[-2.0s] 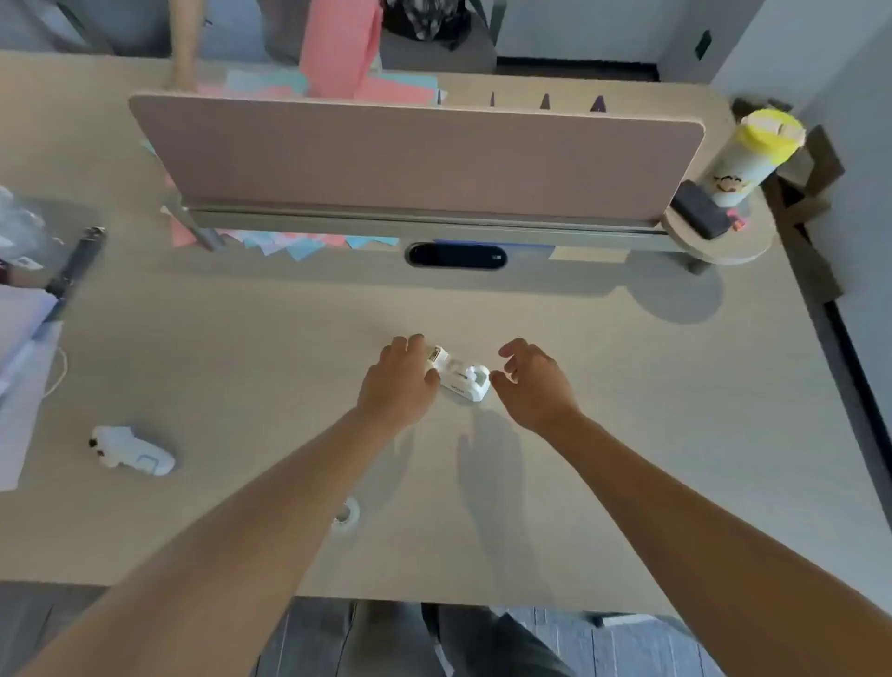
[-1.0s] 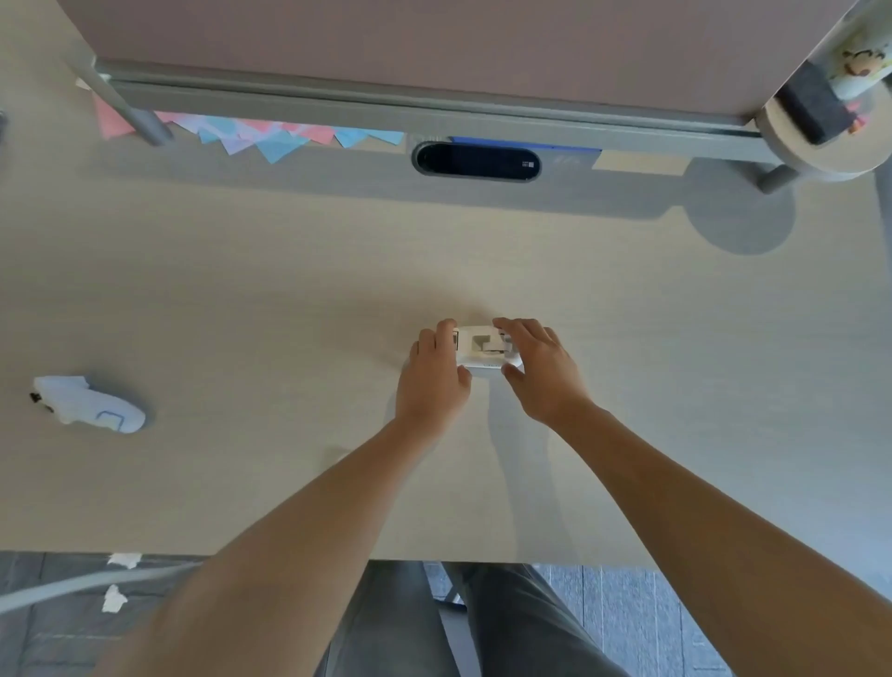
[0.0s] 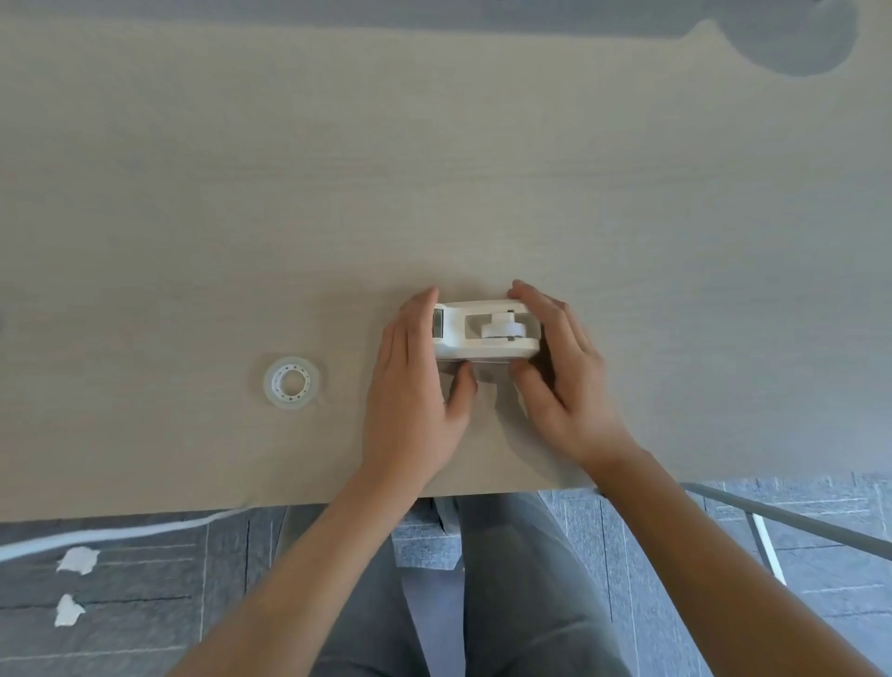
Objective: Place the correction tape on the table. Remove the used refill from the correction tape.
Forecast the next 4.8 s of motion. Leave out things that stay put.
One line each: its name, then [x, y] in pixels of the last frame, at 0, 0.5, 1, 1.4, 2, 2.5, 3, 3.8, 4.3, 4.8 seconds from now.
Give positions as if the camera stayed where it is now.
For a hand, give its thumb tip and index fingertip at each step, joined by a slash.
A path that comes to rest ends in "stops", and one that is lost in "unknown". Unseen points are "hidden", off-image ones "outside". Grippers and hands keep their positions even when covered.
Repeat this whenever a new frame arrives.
white VIVID tape dispenser: [486, 331] [477, 389] stops
empty white tape ring: [503, 329] [496, 344] [501, 356] [500, 347] [543, 350] [426, 441] [368, 481] [378, 483] [354, 481] [325, 475]
small white spindle hub: [503, 320] hidden hidden hidden [544, 355] [426, 447] [368, 488] [379, 490] [369, 478] [351, 452]
left hand: [464, 365]/[428, 291] [494, 440]/[459, 366] [494, 428]/[470, 358] [494, 426]/[466, 357] [487, 426]/[454, 356] [406, 452]/[414, 445] [354, 488]/[357, 494] [365, 488]/[369, 496] [357, 492]/[351, 507] [316, 478]/[305, 470]
right hand: [528, 362]/[522, 292] [504, 387]/[501, 321] [488, 365]/[484, 342] [511, 349]/[506, 347] [563, 349]/[554, 351] [448, 436]/[435, 423] [386, 499]/[371, 468] [394, 493]/[384, 487] [392, 476]/[371, 475] [363, 451]/[350, 448]

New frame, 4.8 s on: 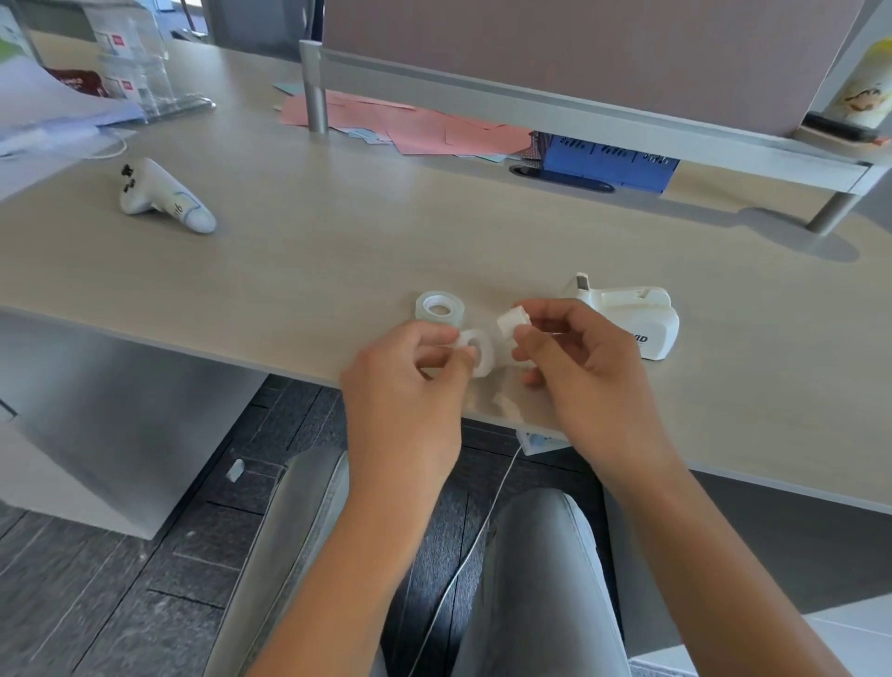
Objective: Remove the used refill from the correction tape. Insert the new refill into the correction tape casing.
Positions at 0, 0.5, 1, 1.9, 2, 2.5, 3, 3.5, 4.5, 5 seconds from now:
empty white tape ring: [474, 353] [507, 351] stops
clear tape roll: [439, 309] [449, 313] [480, 275] [622, 284] [625, 284] [620, 287] [615, 297] [617, 299] [619, 305] [625, 305]
small white spindle hub: [513, 322] [522, 318] [548, 304] [657, 287] [662, 287] [653, 288] [646, 304] [649, 297] [647, 309] [653, 307]
left hand: [471, 342]/[463, 332] [431, 324]/[444, 299] [475, 274]/[476, 282] [614, 286]/[646, 280] [620, 289]/[644, 282] [620, 296]/[644, 299] [626, 295]/[644, 300] [625, 316]/[644, 303] [626, 308]/[653, 294] [634, 316]/[660, 300]
right hand: [524, 326]/[516, 312] [535, 323]/[528, 313] [559, 315]/[555, 299] [653, 309]/[669, 262] [654, 303]/[671, 262] [653, 311]/[659, 272] [655, 323]/[644, 292] [642, 320]/[664, 282] [656, 330]/[655, 294] [662, 325]/[663, 293]

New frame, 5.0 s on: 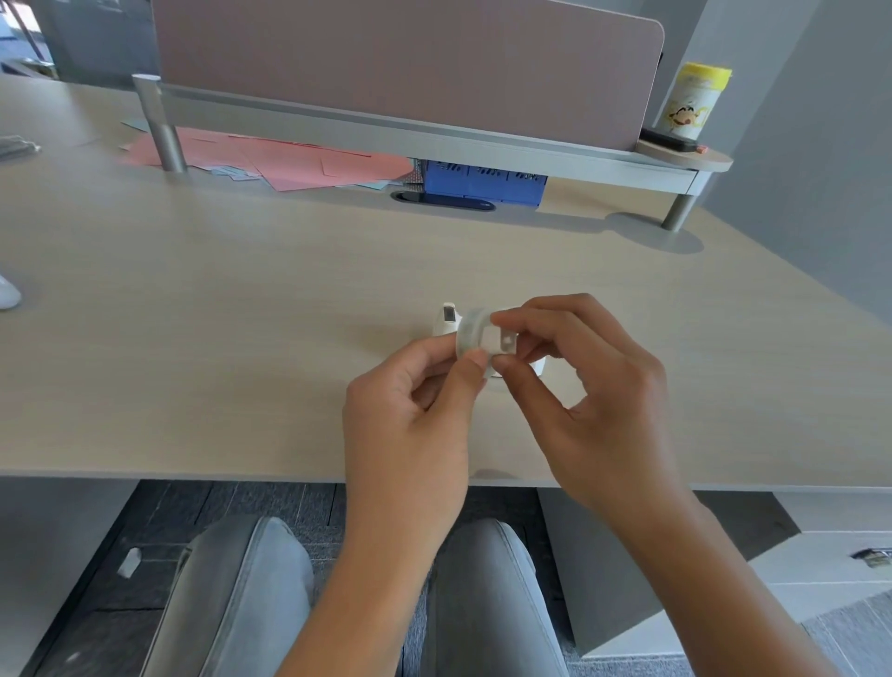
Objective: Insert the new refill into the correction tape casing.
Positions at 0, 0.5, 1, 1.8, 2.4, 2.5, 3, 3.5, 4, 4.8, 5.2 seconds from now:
clear tape roll: [475, 339] [473, 336] [465, 341] [503, 363] [513, 368] [516, 371] [524, 377] [523, 370] [539, 359] [545, 351] [545, 332]
small white spindle hub: [499, 339] [497, 333] [487, 339] [504, 362] [515, 367] [517, 370] [527, 377] [527, 369] [531, 360] [535, 349] [543, 332]
left hand: [478, 352]/[496, 335] [478, 354]/[496, 338] [462, 356]/[482, 344] [500, 365]/[504, 350] [504, 374]/[505, 353] [508, 377]/[506, 356] [520, 386]/[515, 368] [523, 378]/[516, 356] [485, 378]/[523, 354] [546, 390]/[534, 358] [503, 368]/[521, 347]
right hand: [510, 355]/[505, 324] [500, 351]/[503, 325] [488, 358]/[489, 324] [528, 367]/[520, 357] [537, 366]/[522, 354] [541, 370]/[516, 360] [551, 376]/[515, 365] [549, 369]/[529, 355] [533, 378]/[536, 352] [592, 354]/[551, 352] [558, 337]/[546, 330]

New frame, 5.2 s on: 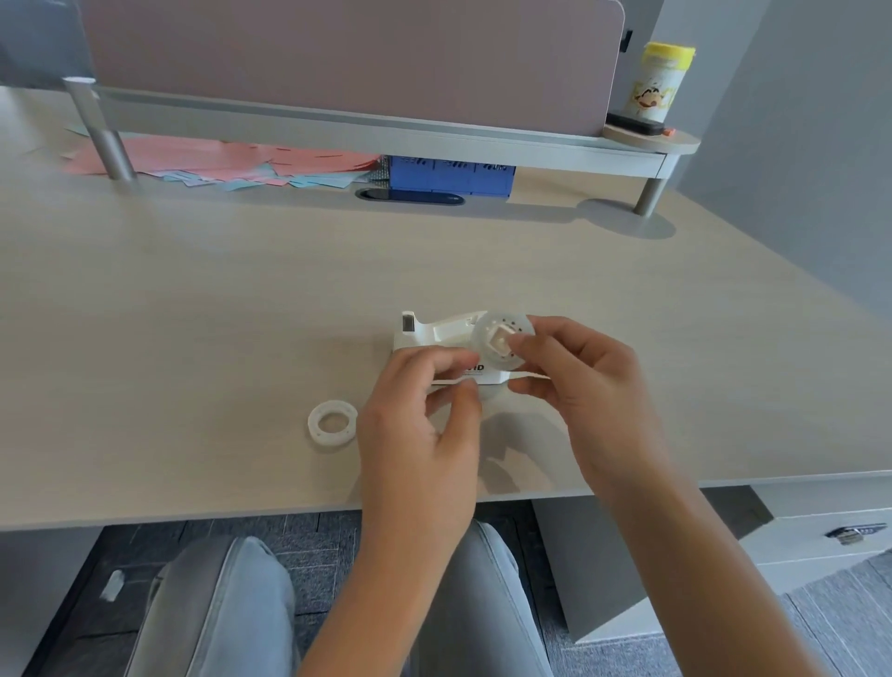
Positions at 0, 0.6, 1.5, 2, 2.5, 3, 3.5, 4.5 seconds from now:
clear tape roll: [503, 339] [477, 303] [476, 317] [477, 317] [471, 322] stops
small white spindle hub: [502, 339] [477, 308] [476, 322] [476, 324] [472, 329] hidden hidden hidden
left hand: [460, 380]/[477, 358] [496, 399]/[463, 341] [495, 397]/[457, 348] [496, 399]/[456, 349] [496, 396]/[459, 346] [501, 403]/[463, 333] [449, 288]/[430, 310] [388, 277]/[388, 298]
right hand: [517, 343]/[505, 336] [485, 305]/[483, 299] [488, 316]/[482, 310] [487, 316]/[480, 311] [490, 321]/[485, 310] [481, 314]/[471, 314] [486, 317]/[476, 312] [454, 324]/[460, 297]

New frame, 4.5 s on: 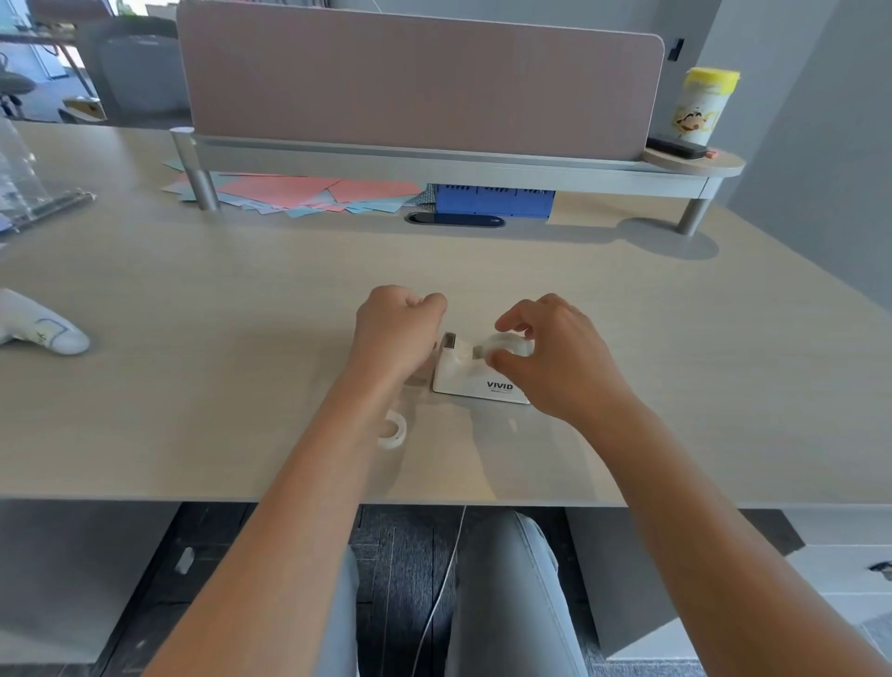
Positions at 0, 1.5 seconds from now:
left hand: [436, 308]/[435, 325] [401, 335]/[410, 310]
right hand: [492, 348]/[498, 323] [529, 340]/[525, 317]

